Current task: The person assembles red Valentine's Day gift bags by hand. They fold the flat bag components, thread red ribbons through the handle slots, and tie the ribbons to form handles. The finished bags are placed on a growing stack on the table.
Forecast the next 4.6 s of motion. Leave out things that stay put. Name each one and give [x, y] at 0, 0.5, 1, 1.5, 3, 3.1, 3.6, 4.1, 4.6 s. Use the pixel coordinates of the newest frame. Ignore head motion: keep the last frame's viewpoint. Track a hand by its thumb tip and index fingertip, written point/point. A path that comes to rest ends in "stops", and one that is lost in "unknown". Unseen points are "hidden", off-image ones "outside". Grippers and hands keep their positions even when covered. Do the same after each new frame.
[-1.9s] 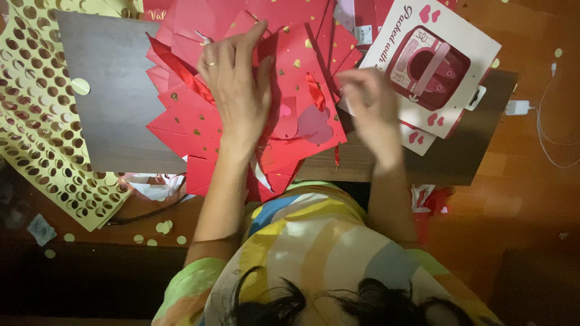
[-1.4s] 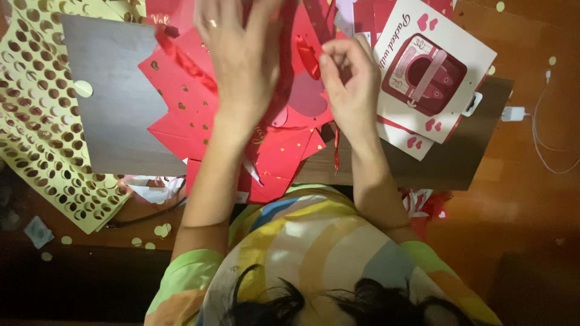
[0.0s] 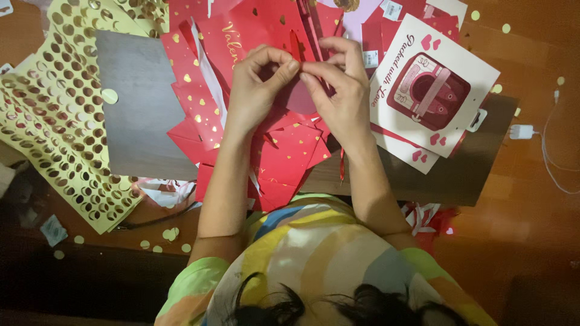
red Valentine's gift bag with gold hearts: [254, 54] [250, 51] [252, 54] [250, 52] [248, 64] [248, 60] [245, 64] [241, 64] [239, 65]
red satin ribbon: [295, 47] [286, 55] [271, 34] [299, 51] [290, 59] [291, 56] [278, 56] [272, 56] [257, 53]
dark red heart-shaped tag: [301, 100] [300, 99] [304, 100] [306, 104] [308, 113] [309, 109] [309, 110] [302, 110] [288, 115]
left hand: [297, 63]/[294, 67] [275, 54]/[278, 60] [249, 41]/[245, 31] [304, 89]/[304, 68] [309, 94]/[297, 83] [309, 94]/[300, 84] [293, 93]/[288, 89] [293, 94]/[290, 84] [287, 93]/[283, 93]
right hand: [304, 77]/[306, 65] [306, 86]/[308, 70] [308, 88]/[309, 72] [310, 87]/[312, 68] [318, 91]/[322, 67] [320, 91]/[322, 70] [328, 92]/[315, 84] [306, 90]/[310, 84] [310, 94]/[311, 88]

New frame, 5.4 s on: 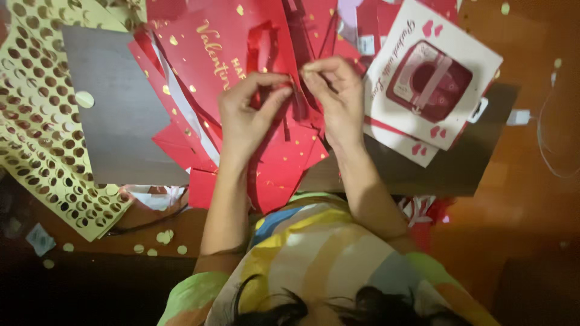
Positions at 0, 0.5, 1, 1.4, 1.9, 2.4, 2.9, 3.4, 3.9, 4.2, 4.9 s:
red Valentine's gift bag with gold hearts: [231, 59] [227, 62] [227, 62] [225, 63] [230, 63] [232, 64] [239, 73] [240, 69] [241, 79] [253, 89] [254, 85]
red satin ribbon: [255, 43] [245, 45] [246, 45] [244, 45] [258, 41] [262, 41] [239, 57] [254, 30] [252, 56] [250, 66] [249, 68]
dark red heart-shaped tag: [298, 101] [288, 104] [297, 105] [293, 103] [285, 84] [293, 111] [293, 113] [294, 113] [277, 161] stops
left hand: [286, 86]/[282, 79] [278, 82]/[274, 81] [285, 89]/[281, 80] [284, 87]/[280, 79] [268, 73]/[250, 43] [256, 55]/[245, 26] [189, 27]/[184, 2] [273, 39]/[242, 11] [271, 43]/[268, 40] [281, 55]/[280, 54] [287, 63]/[284, 56]
right hand: [307, 73]/[310, 68] [304, 79]/[305, 74] [303, 80]/[306, 75] [296, 85]/[297, 82] [301, 91]/[308, 52] [288, 94]/[285, 74] [297, 103]/[296, 87] [300, 99]/[295, 89] [306, 97]/[307, 68] [315, 66]/[309, 41] [303, 63]/[307, 55]

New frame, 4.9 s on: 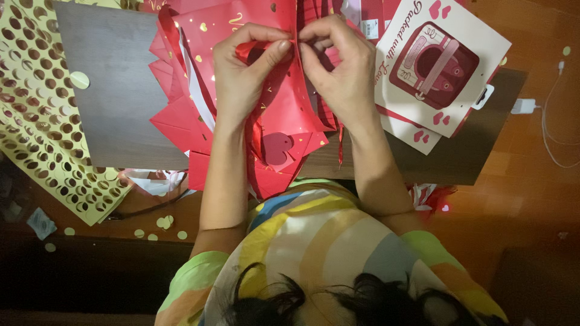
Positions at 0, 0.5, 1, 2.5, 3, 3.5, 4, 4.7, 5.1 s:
red Valentine's gift bag with gold hearts: [254, 68] [258, 68] [264, 68] [242, 60] [237, 59] [237, 63] [241, 71] stops
red satin ribbon: hidden hidden hidden [320, 43] [309, 37] [287, 32] [278, 32] [284, 63] [282, 73]
left hand: [288, 45]/[285, 37] [294, 51]/[291, 39] [277, 37]/[275, 36] [317, 72]/[303, 56] [312, 53]/[295, 49] [273, 42]/[275, 45] [291, 53]/[261, 21] [304, 62]/[300, 58] [298, 73]/[291, 71]
right hand: [304, 45]/[308, 36] [313, 47]/[318, 38] [314, 41]/[319, 36] [331, 78]/[321, 73] [315, 76]/[317, 69] [323, 72]/[332, 76] [331, 60]/[339, 66] [338, 58]/[332, 47] [321, 72]/[319, 62]

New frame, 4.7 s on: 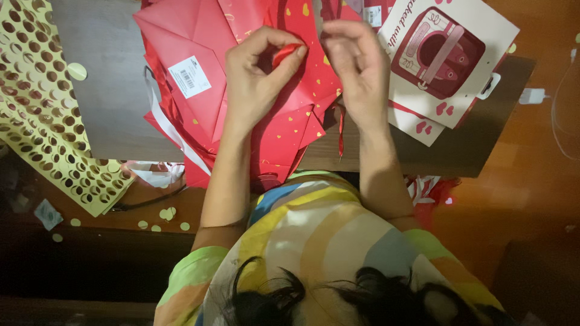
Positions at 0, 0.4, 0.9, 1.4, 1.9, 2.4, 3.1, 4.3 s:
red Valentine's gift bag with gold hearts: [240, 63] [237, 63] [240, 64] [236, 67] [242, 64] [244, 62] [413, 44] [438, 57]
red satin ribbon: [283, 53] [281, 63] [273, 56] [269, 34] [284, 74] [286, 74] [186, 20] [181, 47]
left hand: [302, 52]/[299, 47] [297, 63]/[289, 61] [289, 63]/[277, 58] [286, 22]/[278, 14] [255, 18]/[256, 23] [258, 21]/[260, 22] [158, 30]/[168, 40] [172, 46]/[169, 30]
right hand: [337, 47]/[332, 36] [320, 62]/[319, 51] [331, 42]/[326, 43] [306, 77]/[311, 68] [313, 41]/[313, 16] [312, 19]/[309, 13] [512, 30]/[529, 11] [317, 100]/[328, 94]

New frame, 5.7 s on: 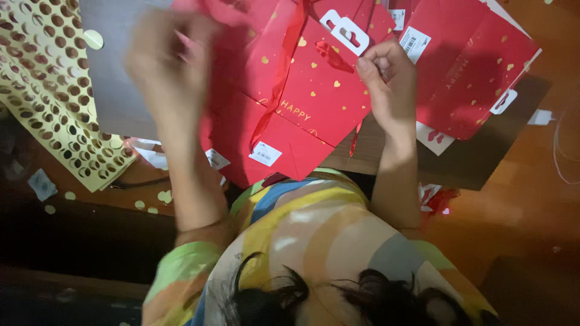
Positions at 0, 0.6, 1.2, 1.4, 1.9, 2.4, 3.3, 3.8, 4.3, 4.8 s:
red gift bag with white hang tab: [299, 95] [298, 100] [302, 99] [302, 99] [302, 99] [302, 99] [298, 100] [285, 60] [260, 71] [232, 40]
red satin ribbon: hidden [245, 57] [241, 35] [246, 36] [297, 93] [240, 92] [283, 153] [242, 133] hidden hidden
red satin ribbon: [333, 56] [333, 56] [333, 56] [333, 56] [333, 56] [333, 56] [327, 77] [295, 47] [299, 57] [294, 39]
left hand: [200, 30]/[201, 25] [271, 123]/[265, 118] [270, 139]/[261, 126] [263, 142]/[259, 128] [313, 138]/[301, 96] [219, 70]/[240, 70] [313, 82]/[316, 66] [254, 37]/[228, 14] [305, 51]/[302, 46] [284, 42]/[288, 31]
right hand: [361, 61]/[367, 62] [356, 51]/[366, 47] [279, 133]/[263, 107] [279, 120]/[275, 110] [305, 106]/[306, 90] [292, 125]/[296, 116] [338, 49]/[347, 40] [353, 30]/[364, 28] [342, 43]/[331, 41] [332, 76]/[321, 60]

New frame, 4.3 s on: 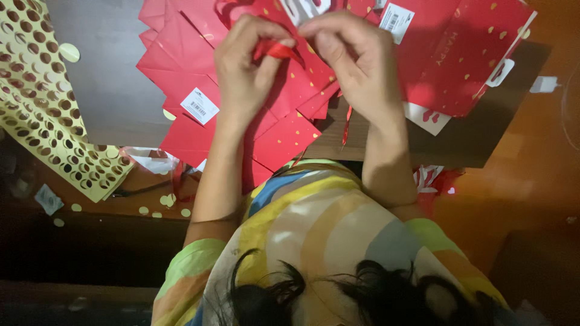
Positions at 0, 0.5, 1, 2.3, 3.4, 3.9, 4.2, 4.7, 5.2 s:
red gift bag with white hang tab: [240, 68] [207, 39] [216, 31] [230, 29] [260, 39] [231, 53] [233, 55] stops
red satin ribbon: [275, 50] [267, 32] [266, 38] [216, 24] [211, 7] [195, 39] [187, 39] stops
left hand: [286, 41]/[283, 36] [264, 35]/[266, 22] [272, 37]/[271, 30] [237, 11]/[235, 10] outside [288, 2]/outside [275, 5]/outside [279, 19]/[283, 14] [282, 20]/[283, 11]
right hand: [321, 29]/[310, 28] [315, 65]/[301, 49] [292, 48]/[298, 25] [304, 36]/[315, 9] [332, 16]/outside [305, 46]/[313, 7] [311, 24]/outside [305, 10]/[308, 5] [307, 13]/[310, 2]

